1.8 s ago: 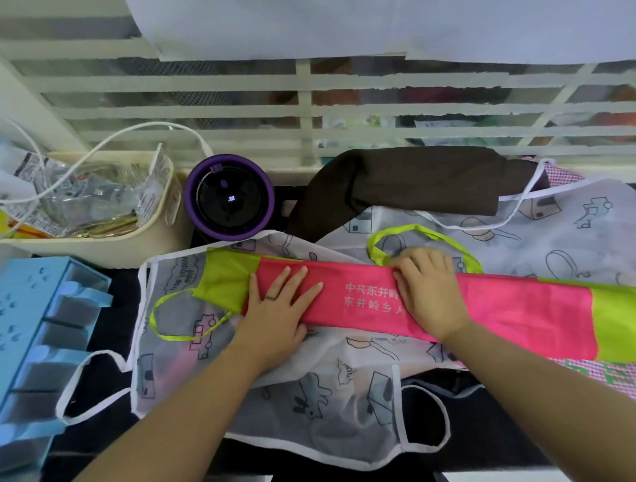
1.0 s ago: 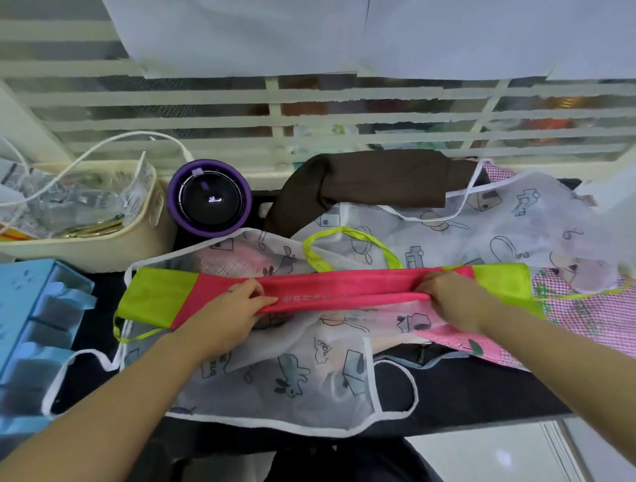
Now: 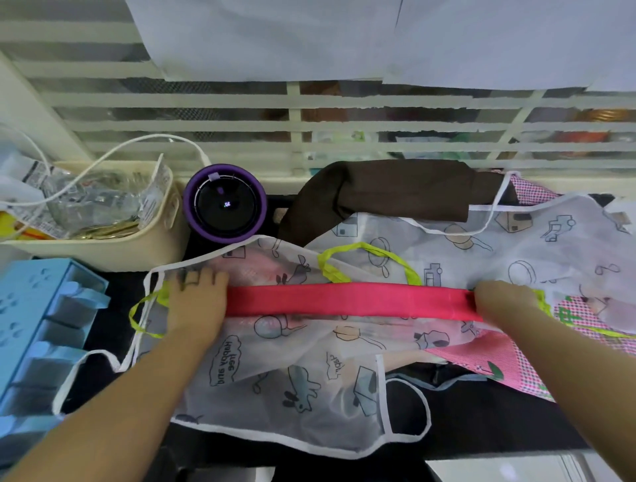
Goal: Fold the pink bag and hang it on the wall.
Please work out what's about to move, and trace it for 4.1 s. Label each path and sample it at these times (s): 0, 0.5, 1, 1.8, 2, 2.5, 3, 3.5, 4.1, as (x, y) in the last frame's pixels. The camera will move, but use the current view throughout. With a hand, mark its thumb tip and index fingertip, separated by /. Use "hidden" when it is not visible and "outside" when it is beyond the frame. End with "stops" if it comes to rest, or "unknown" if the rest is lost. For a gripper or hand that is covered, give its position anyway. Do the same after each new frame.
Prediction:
pink and green fabric bag: (343, 300) (343, 300) (353, 299) (359, 298) (363, 294) (460, 262) (565, 111) (616, 23) outside
left hand: (200, 309)/(206, 293) (347, 294)/(362, 274) (345, 302)/(349, 302) (362, 306)/(364, 279) (368, 299)/(363, 280) (448, 282)/(435, 278) outside unknown
right hand: (491, 296)/(478, 297) (486, 296)/(477, 300) (371, 320)/(364, 302) (467, 291)/(475, 296) (432, 280)/(436, 289) (489, 170)/(502, 184) outside unknown

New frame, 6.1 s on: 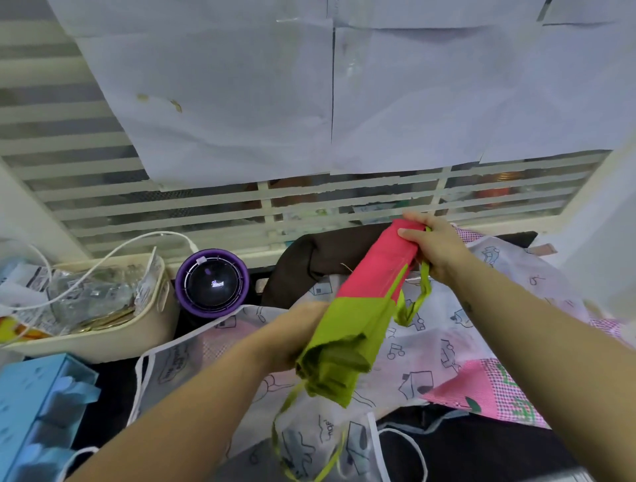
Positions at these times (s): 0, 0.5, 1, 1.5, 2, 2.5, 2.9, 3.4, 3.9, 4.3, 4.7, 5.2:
pink and green fabric bag: (368, 298) (383, 310) (381, 322) (378, 338) (374, 337) (381, 331) (370, 340) (401, 331) (412, 329) (424, 299) (425, 298) (418, 309)
left hand: (346, 299)/(358, 326) (368, 341)/(375, 344) (352, 349)/(352, 369) (366, 359)/(353, 368) (344, 348)/(333, 365) (338, 344)/(336, 350) (341, 340)/(359, 347) (372, 353)/(392, 344) (385, 362)/(395, 358) (413, 317)/(401, 328) (408, 307)/(413, 316) (403, 314)/(407, 325)
right hand: (397, 232)/(399, 214) (417, 235)/(419, 222) (408, 268)/(438, 246) (407, 301)/(433, 280) (417, 295)/(432, 285) (361, 382)/(342, 334) (364, 366)/(342, 339) (392, 356)/(387, 358) (389, 348)/(403, 362) (420, 318)/(432, 233) (418, 302)/(422, 253) (423, 314)/(444, 308)

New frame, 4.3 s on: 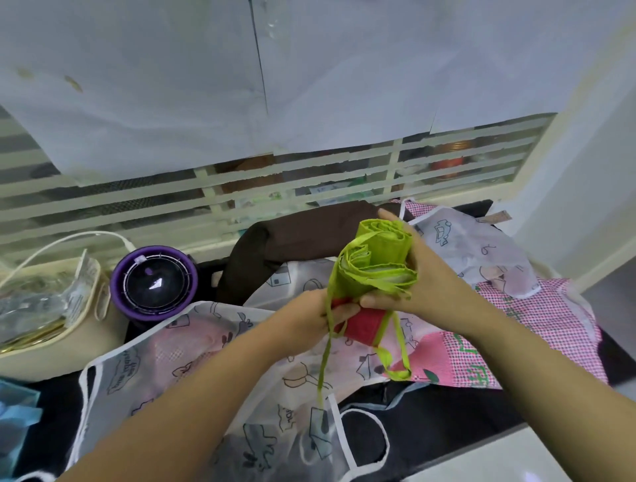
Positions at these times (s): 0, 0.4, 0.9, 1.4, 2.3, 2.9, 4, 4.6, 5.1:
pink and green fabric bag: (370, 280) (371, 279) (366, 290) (358, 313) (362, 331) (359, 332) (361, 331) (350, 312) (273, 230)
left hand: (362, 300)/(354, 311) (358, 289)/(363, 298) (354, 297)/(359, 307) (338, 339)/(342, 325) (342, 353)/(335, 354) (356, 334)/(336, 345) (351, 328)/(331, 328) (364, 291)/(365, 280) (278, 222)/(272, 196)
right hand: (358, 303)/(370, 211) (357, 286)/(364, 233) (369, 297)/(388, 289) (341, 340)/(353, 335) (357, 309)/(371, 305) (357, 303)/(363, 307) (348, 299)/(357, 295) (343, 272)/(354, 249) (316, 192)/(313, 169)

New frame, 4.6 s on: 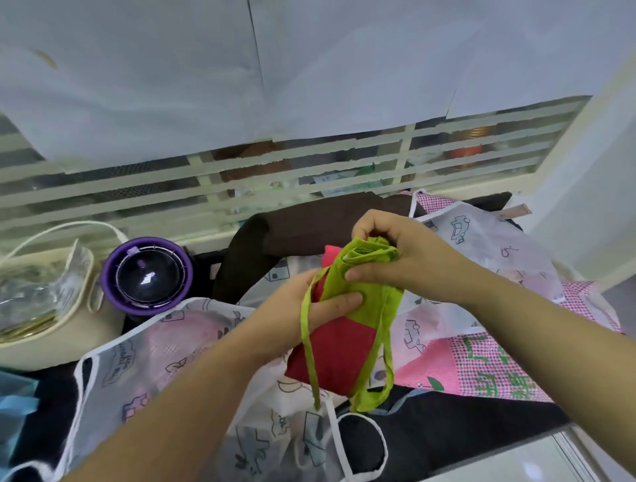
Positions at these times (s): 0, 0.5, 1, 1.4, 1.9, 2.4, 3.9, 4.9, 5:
pink and green fabric bag: (348, 320) (257, 231) (220, 207) (214, 215) (210, 204) (213, 183) (190, 156) (223, 180) (224, 184)
left hand: (364, 297)/(367, 283) (266, 220)/(257, 191) (242, 207)/(237, 173) (238, 208)/(55, 18) (233, 179)/(204, 126) (221, 166)/(190, 123) (195, 144)/(129, 37) (206, 144)/(200, 105) (208, 147)/(205, 110)
right hand: (341, 276)/(354, 250) (307, 189)/(302, 161) (204, 122)/(168, 120) (155, 137)/(193, 178) (123, 62)/(151, 140) (232, 140)/(229, 129) (237, 80)/(244, 106) (187, 171)/(182, 161) (202, 162)/(197, 170)

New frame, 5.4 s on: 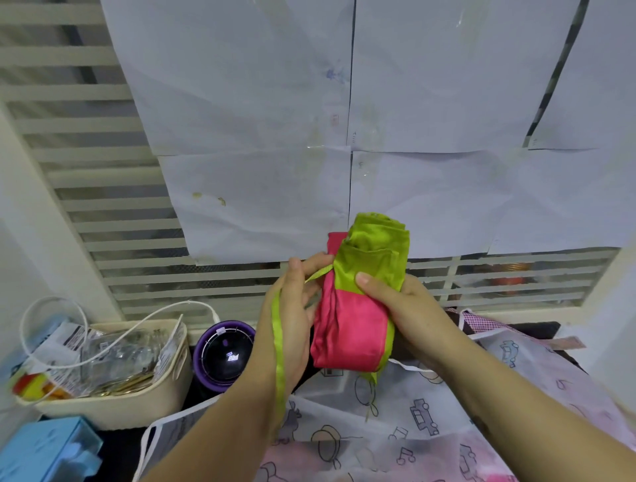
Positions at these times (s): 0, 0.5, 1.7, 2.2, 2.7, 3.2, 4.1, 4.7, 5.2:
pink and green fabric bag: (360, 293) (381, 285) (392, 297) (379, 340) (397, 357) (394, 358) (386, 383) (346, 377) (338, 356)
left hand: (300, 256)/(334, 257) (347, 277)/(333, 302) (312, 295)/(336, 315) (323, 327)/(306, 290) (343, 361)/(353, 393) (379, 390)/(367, 436) (374, 426)/(388, 422) (344, 374)/(357, 367) (344, 366)/(344, 347)
right hand: (348, 277)/(338, 276) (364, 272)/(360, 265) (379, 277)/(374, 274) (364, 322)/(360, 318) (388, 342)/(366, 332) (378, 343)/(370, 330) (380, 385)/(356, 360) (376, 353)/(367, 355) (425, 332)/(427, 350)

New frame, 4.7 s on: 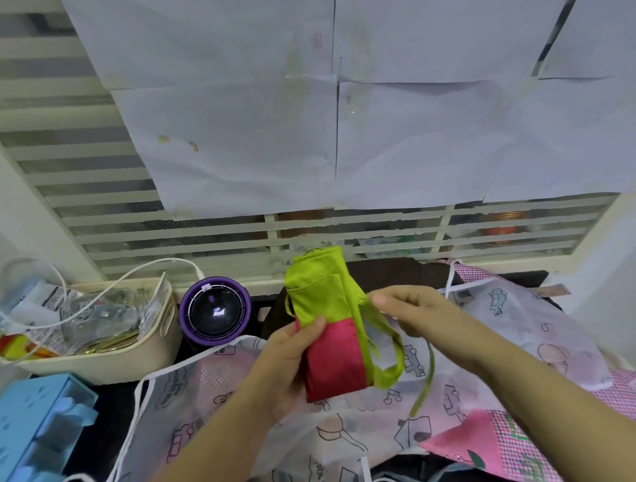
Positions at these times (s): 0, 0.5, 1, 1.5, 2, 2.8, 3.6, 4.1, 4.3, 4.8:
pink and green fabric bag: (332, 326) (323, 305) (319, 297) (308, 294) (292, 291) (322, 307) (338, 351) (368, 356) (358, 375) (353, 386)
left hand: (330, 324)/(344, 317) (329, 314)/(331, 297) (330, 304)/(335, 294) (316, 300)/(338, 287) (298, 282)/(313, 282) (320, 306)/(334, 302) (347, 344)/(348, 333) (317, 364)/(316, 387) (312, 352)/(309, 379) (363, 377)/(367, 399)
right hand: (363, 301)/(354, 304) (414, 278)/(416, 296) (332, 310)/(332, 317) (337, 318)/(348, 328) (379, 302)/(378, 281) (343, 306)/(322, 304) (336, 334)/(366, 365) (356, 353)/(356, 353) (349, 367)/(350, 369) (371, 380)/(386, 390)

